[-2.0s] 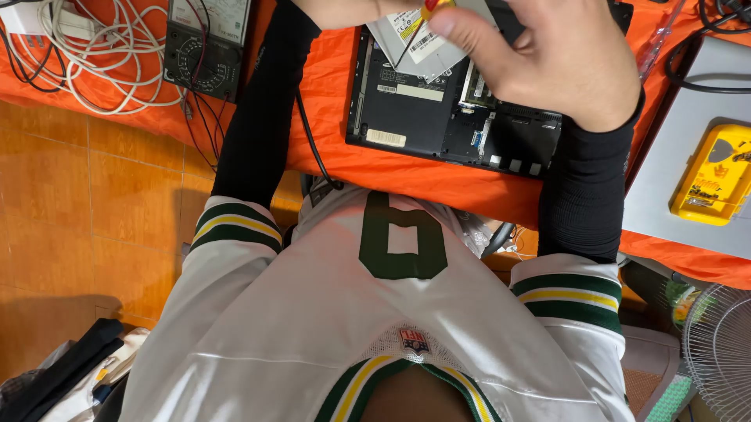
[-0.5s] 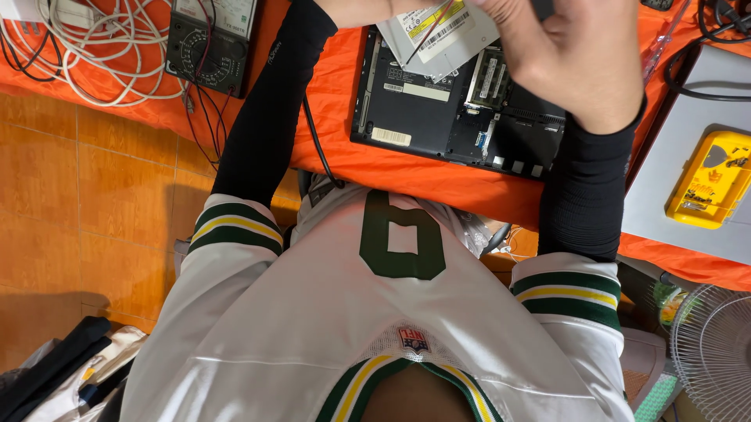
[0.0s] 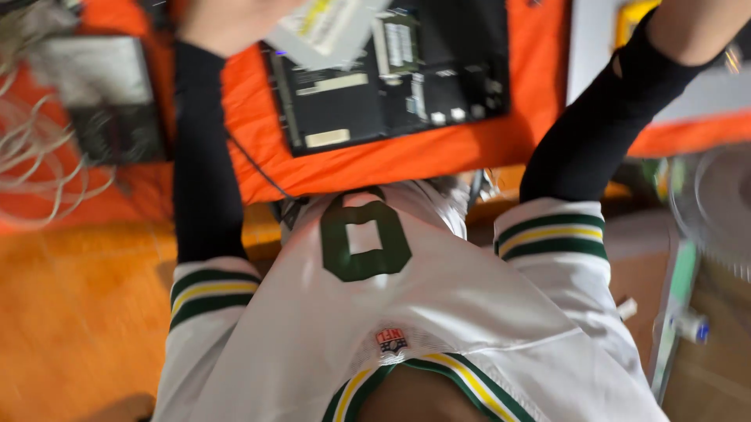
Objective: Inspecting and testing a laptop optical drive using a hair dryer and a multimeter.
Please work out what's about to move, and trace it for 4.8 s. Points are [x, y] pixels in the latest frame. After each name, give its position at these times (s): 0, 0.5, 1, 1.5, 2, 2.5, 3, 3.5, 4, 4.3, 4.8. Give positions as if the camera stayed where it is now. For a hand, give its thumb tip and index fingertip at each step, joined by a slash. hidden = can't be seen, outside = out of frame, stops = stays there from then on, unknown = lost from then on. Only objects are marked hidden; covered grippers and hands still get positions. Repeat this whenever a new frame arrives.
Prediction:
slim laptop optical drive: [326, 18] [338, 20] [344, 24] [346, 24] [356, 19] outside outside [372, 23] [384, 23] [379, 22] [377, 27]
silver optical drive cover with label: [329, 19] [342, 22] [346, 29] [348, 28] [358, 22] outside outside [387, 22] stops
red and yellow screwdriver: hidden hidden outside outside [587, 89] [569, 71] [550, 53] stops
left hand: [296, 7]/[284, 2] [311, 4]/outside [336, 11]/outside [334, 9]/outside outside outside outside [341, 27]/[400, 16] [365, 31]/outside [364, 27]/[401, 4] [363, 27]/[400, 4]

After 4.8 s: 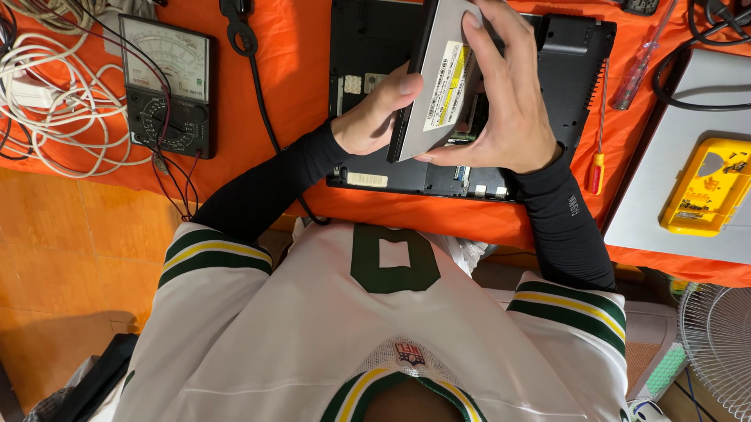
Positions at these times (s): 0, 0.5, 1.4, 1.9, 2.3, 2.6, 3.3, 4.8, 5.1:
slim laptop optical drive: [427, 80] [424, 82] [425, 87] [422, 88] [412, 90] [412, 75] [367, 20] [364, 4] [351, 19]
silver optical drive cover with label: [442, 82] [440, 87] [446, 92] [449, 93] [453, 97] [480, 84] [605, 8] outside outside
left hand: [409, 84]/[464, 55] [409, 90]/[466, 51] [412, 102]/[455, 42] [411, 98]/[465, 55] [397, 91]/[454, 66] [365, 79]/[404, 70] outside outside outside
right hand: [422, 151]/[471, 25] [420, 154]/[470, 33] [421, 158]/[475, 38] [424, 160]/[474, 41] [426, 161]/[480, 40] [436, 159]/[507, 22] outside outside outside

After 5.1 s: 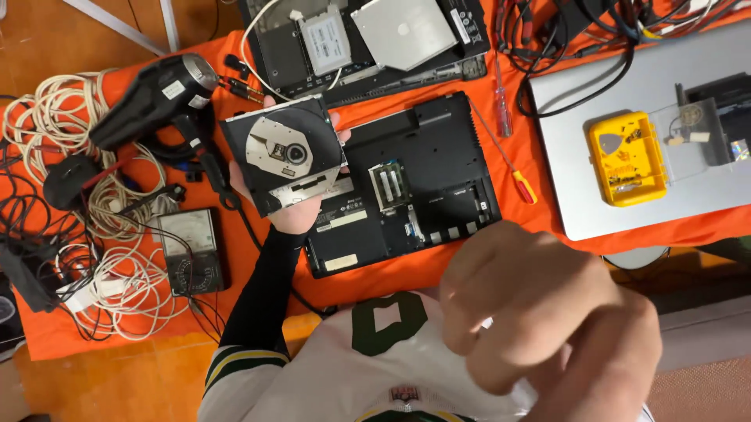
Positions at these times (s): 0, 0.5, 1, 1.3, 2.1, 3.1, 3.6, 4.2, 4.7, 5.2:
slim laptop optical drive: [285, 154] [293, 152] [329, 120] [330, 105] [334, 126] [344, 116] [341, 126] stops
left hand: [228, 160]/[272, 97] [234, 157]/[282, 97] [269, 135]/[306, 107] [306, 138]/[297, 103] [337, 145]/[311, 115] [345, 159]/[307, 109] [343, 148]/[321, 121] stops
right hand: [539, 366]/[558, 358] [547, 372]/[551, 366] [404, 170]/[418, 168] [393, 105]/[385, 84] [374, 149]/[366, 135] [379, 140]/[370, 130] [375, 149]/[365, 135] [376, 153]/[367, 137] stops

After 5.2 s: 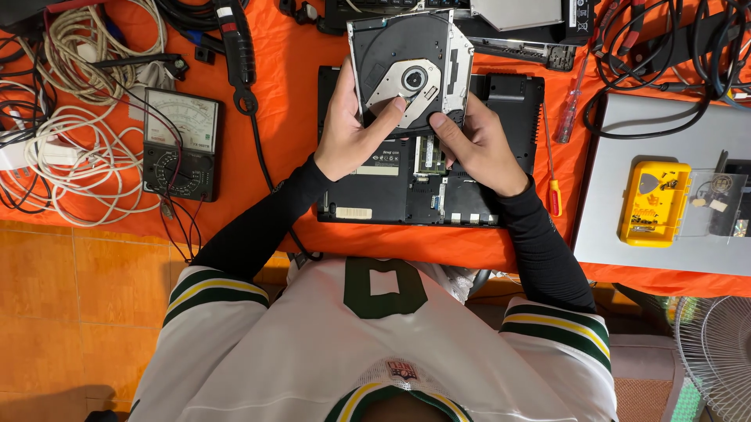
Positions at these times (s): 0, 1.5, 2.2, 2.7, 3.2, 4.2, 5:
slim laptop optical drive: [410, 75] [394, 68] [419, 81] [420, 84] [416, 83] [410, 79] [391, 106]
left hand: [401, 102]/[387, 50] [393, 99]/[371, 60] [404, 125]/[395, 81] [404, 135]/[398, 84] [400, 135]/[392, 69] [395, 126]/[384, 58] [389, 134]/[375, 89]
right hand: [435, 119]/[428, 97] [448, 112]/[441, 93] [472, 94]/[458, 85] [475, 97]/[456, 101] [480, 95]/[482, 79] [485, 96]/[475, 85] [426, 148]/[423, 125]

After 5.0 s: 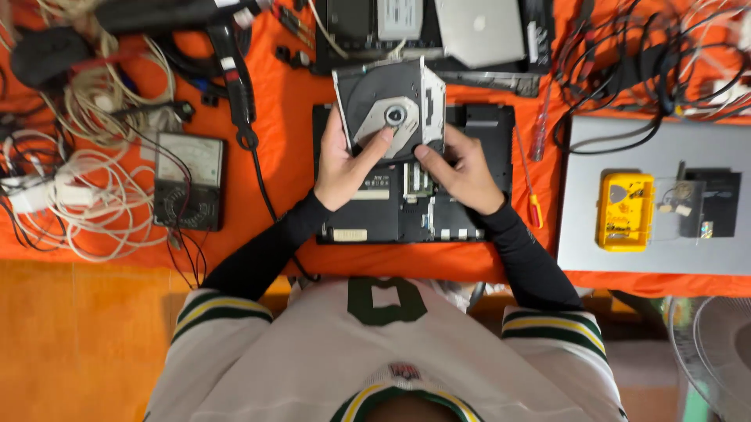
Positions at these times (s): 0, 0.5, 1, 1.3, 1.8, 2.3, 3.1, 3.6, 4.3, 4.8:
slim laptop optical drive: [388, 111] [391, 120] [391, 116] [391, 116] [390, 112] [387, 108] [404, 108] [406, 109] [406, 102] [390, 82]
left hand: [388, 133]/[374, 95] [389, 144]/[378, 102] [388, 142]/[380, 100] [387, 140]/[380, 98] [385, 136]/[376, 92] [392, 135]/[384, 92] [402, 134]/[392, 86] [399, 134]/[394, 96] [384, 147]/[377, 85] [376, 131]/[349, 67]
right hand: [421, 149]/[417, 130] [418, 161]/[412, 145] [415, 160]/[409, 144] [416, 158]/[409, 144] [413, 152]/[410, 146] [417, 154]/[417, 141] [429, 150]/[424, 135] [427, 150]/[424, 141] [430, 144]/[424, 133] [446, 127]/[422, 129]

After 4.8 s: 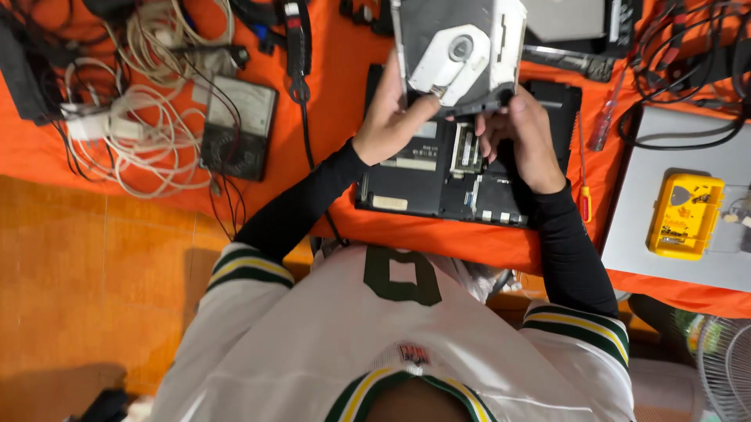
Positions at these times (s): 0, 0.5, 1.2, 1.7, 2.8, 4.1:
slim laptop optical drive: [458, 49] outside outside outside outside [393, 15]
black hair dryer: [296, 29] [296, 29] outside outside [575, 62] [457, 83]
left hand: [434, 101]/[417, 31] outside [225, 5]/outside outside [347, 49]/outside [379, 69]/[411, 63]
right hand: [513, 99]/[483, 102] [384, 50]/[385, 26] outside [487, 49]/[495, 42] [516, 111]/[519, 105] [439, 133]/[439, 129]

